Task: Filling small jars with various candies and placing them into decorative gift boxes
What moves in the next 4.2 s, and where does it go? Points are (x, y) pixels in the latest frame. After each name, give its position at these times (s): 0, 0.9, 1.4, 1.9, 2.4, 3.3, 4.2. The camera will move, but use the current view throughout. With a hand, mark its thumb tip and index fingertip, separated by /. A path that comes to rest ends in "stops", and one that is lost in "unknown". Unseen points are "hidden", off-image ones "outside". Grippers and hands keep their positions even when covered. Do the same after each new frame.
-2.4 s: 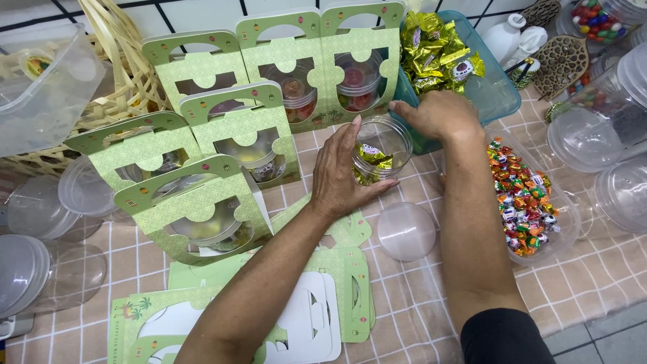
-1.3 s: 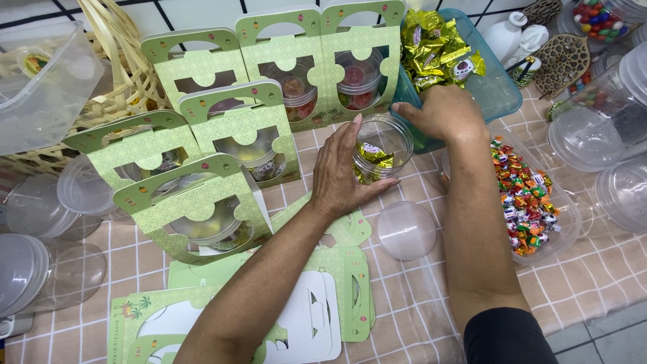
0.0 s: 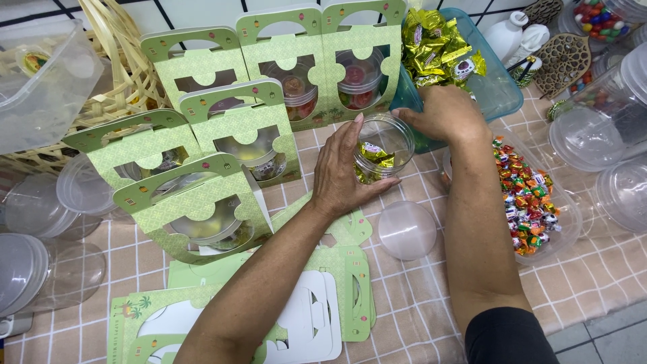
gold-wrapped candy: hidden (429, 89) (408, 87) (360, 156) (364, 150) (360, 145) (372, 144)
left hand: (395, 183)/(361, 116) (396, 181)/(360, 119) (398, 183)/(363, 122) (373, 169)/(356, 123) (374, 166)/(352, 119) (373, 158)/(357, 119) (380, 164)/(362, 150)
right hand: (400, 111)/(416, 102) (408, 98)/(420, 90) (413, 70)/(414, 61) (359, 152)/(354, 135) (362, 123)/(357, 127) (371, 136)/(366, 129) (378, 154)/(369, 139)

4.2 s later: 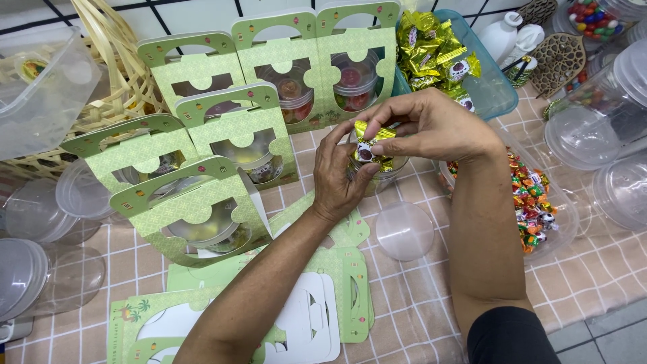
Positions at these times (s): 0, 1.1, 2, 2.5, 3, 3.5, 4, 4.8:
small clear plastic jar: (379, 162) (379, 162) (377, 155) (378, 155) (378, 154) (367, 146) (365, 146) (372, 150)
gold-wrapped candy: (368, 146) (370, 143) (372, 125) (368, 137) (372, 162) (358, 148) stops
left hand: (376, 165)/(358, 151) (380, 159)/(367, 157) (390, 173)/(350, 116) (394, 186)/(355, 120) (397, 184)/(358, 121) (386, 166)/(343, 118) (391, 169)/(348, 119) (357, 160)/(346, 128)
right hand: (373, 155)/(364, 140) (364, 147)/(358, 130) (368, 133)/(360, 107) (363, 142)/(359, 120) (366, 139)/(359, 128) (376, 150)/(369, 139) (376, 153)/(377, 144) (372, 143)/(370, 135)

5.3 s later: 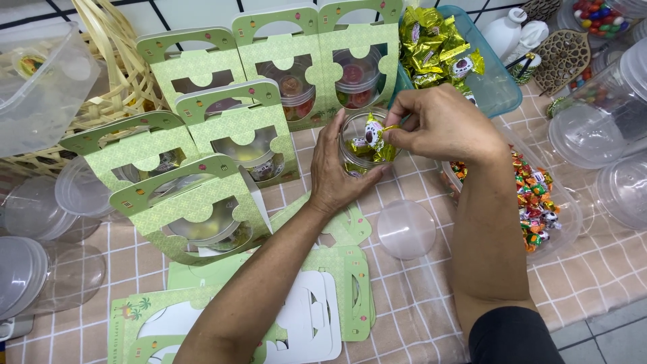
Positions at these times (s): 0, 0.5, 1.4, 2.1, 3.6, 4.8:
small clear plastic jar: (368, 144) (369, 158) stops
left hand: (387, 166)/(340, 105) (392, 177)/(349, 116) (393, 180)/(354, 118) (397, 184)/(355, 126) (395, 185)/(354, 115) (395, 184)/(354, 115)
right hand: (387, 137)/(392, 130) (360, 145)/(364, 145) (370, 150)/(369, 151) (369, 153)/(371, 152) (370, 167)/(370, 165) (365, 159)/(369, 162)

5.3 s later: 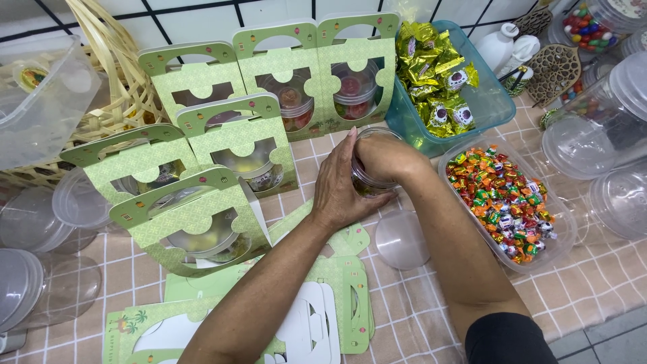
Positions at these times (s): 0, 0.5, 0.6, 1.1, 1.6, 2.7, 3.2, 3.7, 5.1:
small clear plastic jar: (372, 169) (372, 168) (372, 168) (380, 160) (375, 155) (364, 143) (361, 139) (368, 135) (368, 135)
left hand: (391, 194)/(354, 126) (389, 193)/(348, 127) (389, 193)/(348, 130) (385, 194)/(357, 136) (382, 188)/(350, 128) (376, 172)/(335, 125) (373, 169)/(339, 125) (383, 132)/(366, 94) (372, 118)/(354, 134)
right hand: (364, 176)/(368, 171) (366, 172)/(367, 176) (364, 172)/(363, 177) (384, 119)/(375, 115) (407, 74)/(415, 59) (406, 96)/(404, 71) (413, 87)/(409, 65) (406, 85)/(400, 61) (392, 99)/(394, 80)

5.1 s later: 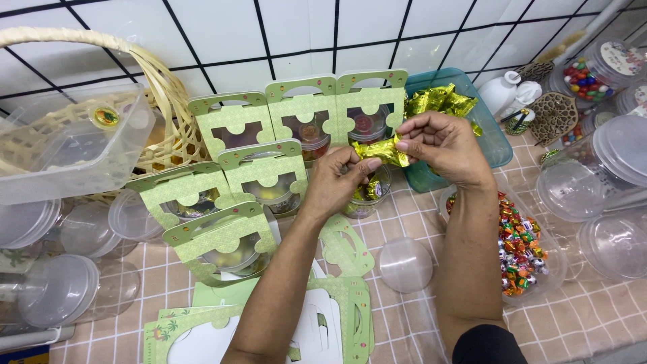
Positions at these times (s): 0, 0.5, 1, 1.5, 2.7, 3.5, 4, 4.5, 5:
gold-wrapped candy: (381, 152) (372, 151) (379, 154) (378, 159) (353, 137) (352, 139) (349, 141) (351, 142) (354, 148)
left hand: (378, 163)/(362, 174) (375, 162)/(368, 137) (381, 169)/(371, 150) (387, 170)/(374, 147) (356, 147)/(341, 130) (357, 148)/(343, 132) (349, 147)/(336, 132) (353, 146)/(339, 132) (344, 147)/(339, 138)
right hand: (397, 146)/(400, 129) (379, 164)/(378, 129) (381, 134)/(381, 135) (379, 135)/(380, 139) (361, 184)/(369, 181) (360, 190)/(363, 189) (351, 186)/(357, 186) (357, 186)/(368, 184) (362, 188)/(359, 183)

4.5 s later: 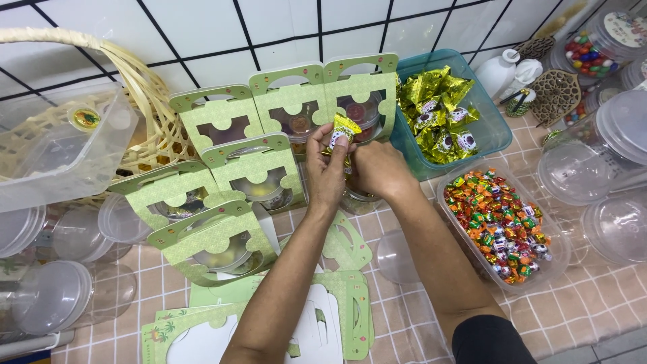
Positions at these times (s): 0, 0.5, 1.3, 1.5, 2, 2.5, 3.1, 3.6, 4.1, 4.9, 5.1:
small clear plastic jar: (359, 194) (359, 194) (359, 194) (359, 194) (359, 194) (359, 194) (354, 195) (375, 169) (360, 151) (346, 162) (339, 160)
gold-wrapped candy: (342, 133) (345, 139) (344, 141) (344, 140) (342, 141) (342, 142) (340, 146) (345, 162) hidden hidden hidden
left hand: (343, 138)/(329, 123) (335, 139)/(330, 129) (337, 140)/(331, 130) (337, 140)/(331, 130) (336, 141)/(331, 130) (336, 141)/(330, 131) (334, 144)/(330, 134) (340, 157)/(339, 151) (312, 146)/(325, 144) (316, 147)/(323, 127) (312, 153)/(318, 131)
right hand: (351, 179)/(362, 175) (356, 180)/(353, 175) (354, 171)/(353, 173) (354, 171)/(354, 173) (355, 175)/(353, 177) (352, 177)/(351, 178) (339, 179)/(348, 192) (373, 185)/(382, 183) (374, 183)/(364, 176) (338, 180)/(345, 169) (357, 179)/(356, 160)

